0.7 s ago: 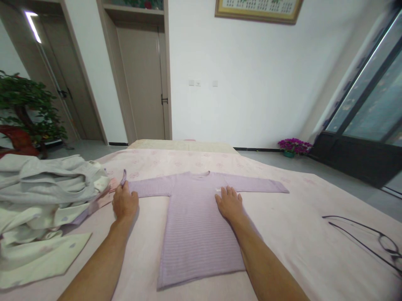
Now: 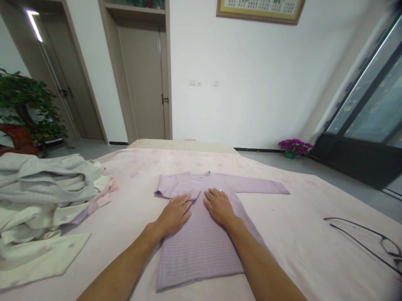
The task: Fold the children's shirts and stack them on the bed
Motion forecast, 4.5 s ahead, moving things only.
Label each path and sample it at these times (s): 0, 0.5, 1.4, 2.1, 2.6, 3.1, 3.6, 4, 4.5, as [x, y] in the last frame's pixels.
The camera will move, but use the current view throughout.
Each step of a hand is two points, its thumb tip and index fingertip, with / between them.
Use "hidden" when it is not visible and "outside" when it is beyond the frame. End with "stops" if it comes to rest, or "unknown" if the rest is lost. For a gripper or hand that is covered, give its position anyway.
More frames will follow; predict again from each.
lilac ribbed children's shirt: [199, 221] [199, 220] [201, 219] [213, 217] [216, 216] [214, 207] [215, 212] stops
left hand: [189, 213]/[194, 203] [189, 213]/[194, 202] [166, 231]/[161, 232] [194, 223]/[197, 214] [189, 189]/[188, 184] [190, 174]/[191, 174] [186, 179]/[187, 171] [187, 178]/[179, 172] [184, 175]/[181, 177]
right hand: [206, 200]/[205, 194] [200, 196]/[201, 191] [205, 164]/[205, 160] [223, 148]/[221, 144] [230, 149]/[228, 142] [206, 228]/[195, 226] [209, 249]/[198, 243] [198, 268]/[200, 251] [193, 258]/[198, 254]

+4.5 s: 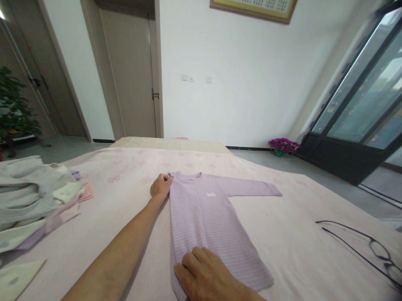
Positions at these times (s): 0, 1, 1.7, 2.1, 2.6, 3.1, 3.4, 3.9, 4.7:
lilac ribbed children's shirt: [204, 220] [179, 228] [171, 231] [169, 236] [167, 232] [166, 238] [166, 237] [168, 238] [168, 242]
left hand: [171, 178]/[168, 180] [167, 195]/[164, 188] [146, 253]/[151, 227] outside/[166, 280] outside outside outside outside outside
right hand: [177, 285]/[183, 279] outside/[122, 288] [162, 281]/[153, 273] [171, 273]/[161, 271] [183, 255]/[182, 247] [197, 293]/[179, 274] [191, 287]/[179, 271] [191, 270]/[189, 271] [227, 300]/[214, 277]

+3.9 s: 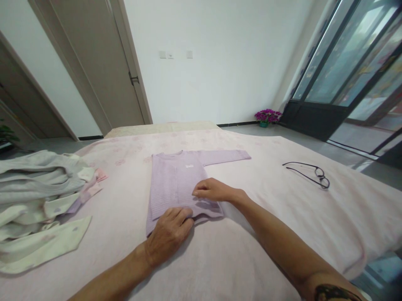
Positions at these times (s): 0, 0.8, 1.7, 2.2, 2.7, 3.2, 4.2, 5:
lilac ribbed children's shirt: [178, 181] [178, 183] [179, 183] [180, 181] [184, 182] [186, 183] [185, 186] [171, 185]
left hand: [190, 223]/[192, 225] [189, 220]/[192, 224] [191, 229]/[194, 229] [204, 214]/[206, 209] [215, 229]/[215, 201] [188, 176]/[191, 173] [168, 154]/[164, 150] [151, 135]/[150, 133]
right hand: [197, 196]/[196, 200] [220, 207]/[212, 199] [226, 219]/[219, 218] [228, 180]/[224, 180] unknown

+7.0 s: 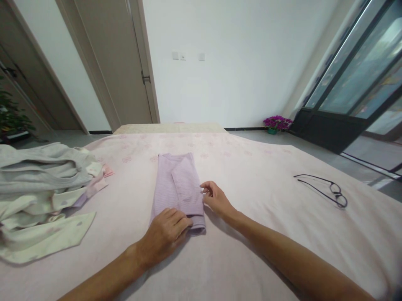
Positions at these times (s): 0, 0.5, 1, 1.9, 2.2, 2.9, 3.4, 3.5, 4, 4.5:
left hand: [186, 228]/[191, 226] [185, 230]/[185, 234] [187, 230]/[184, 235] [189, 225]/[193, 218] [178, 206]/[183, 207] [161, 155]/[160, 159] unknown
right hand: [207, 200]/[202, 188] [209, 236]/[197, 227] [199, 218]/[191, 211] [184, 178]/[181, 170] [183, 175]/[182, 169] [187, 173]/[187, 166] stops

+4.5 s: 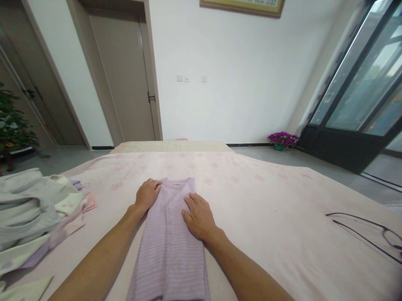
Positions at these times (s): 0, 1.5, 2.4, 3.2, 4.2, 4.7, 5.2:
lilac ribbed children's shirt: [173, 227] [173, 238] [168, 245] [165, 249] [169, 229] [168, 230] [166, 234]
left hand: [160, 186]/[162, 185] outside/[172, 272] [119, 293]/[134, 279] [129, 289]/[145, 272] [141, 239]/[142, 225] [154, 273]/[163, 234] [145, 274]/[156, 242]
right hand: [184, 211]/[185, 199] [177, 230]/[174, 212] [208, 273]/[190, 268] [191, 282]/[180, 262] [195, 228]/[194, 215] [187, 250]/[183, 225] [197, 260]/[182, 243]

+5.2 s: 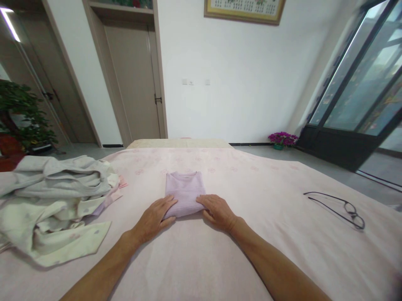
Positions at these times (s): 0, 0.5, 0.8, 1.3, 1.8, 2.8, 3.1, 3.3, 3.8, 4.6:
left hand: [173, 219]/[178, 201] [167, 211]/[173, 200] [166, 208]/[172, 202] [171, 203]/[169, 200] [169, 188]/[162, 183] [157, 196]/[165, 190] [157, 183]/[159, 190] [164, 188]/[161, 194] [163, 186]/[162, 184] [161, 198]/[166, 194]
right hand: [206, 213]/[196, 202] [201, 220]/[196, 205] [206, 214]/[197, 204] [203, 203]/[200, 201] [203, 192]/[210, 182] [214, 194]/[206, 189] [207, 185]/[205, 185] [202, 185]/[201, 189] [201, 192]/[201, 186] [205, 194]/[199, 187]

